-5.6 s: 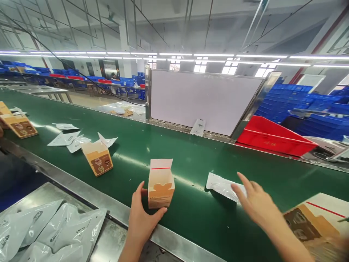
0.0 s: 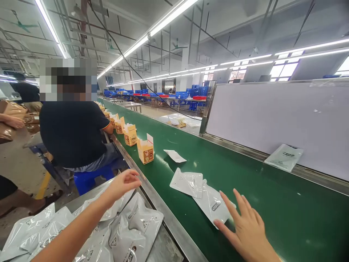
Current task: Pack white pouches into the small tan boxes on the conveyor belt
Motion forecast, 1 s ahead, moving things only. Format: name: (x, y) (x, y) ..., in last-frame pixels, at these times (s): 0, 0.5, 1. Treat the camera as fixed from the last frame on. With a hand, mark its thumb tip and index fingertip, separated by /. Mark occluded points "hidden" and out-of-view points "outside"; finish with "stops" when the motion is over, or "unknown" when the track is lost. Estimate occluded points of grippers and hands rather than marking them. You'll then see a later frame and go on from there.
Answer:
small tan box: (145, 151) (149, 153) (174, 188)
white pouch: (214, 205) (209, 200) (201, 193)
left hand: (144, 186)/(141, 181) (155, 158)/(145, 149) (173, 197)/(168, 176)

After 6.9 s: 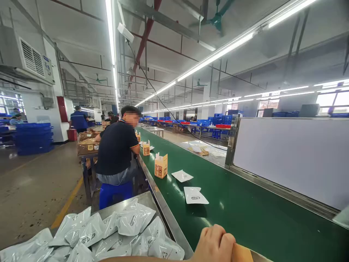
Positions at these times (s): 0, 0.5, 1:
left hand: outside/(232, 243) (188, 259)/(187, 247) (155, 186)/(145, 175)

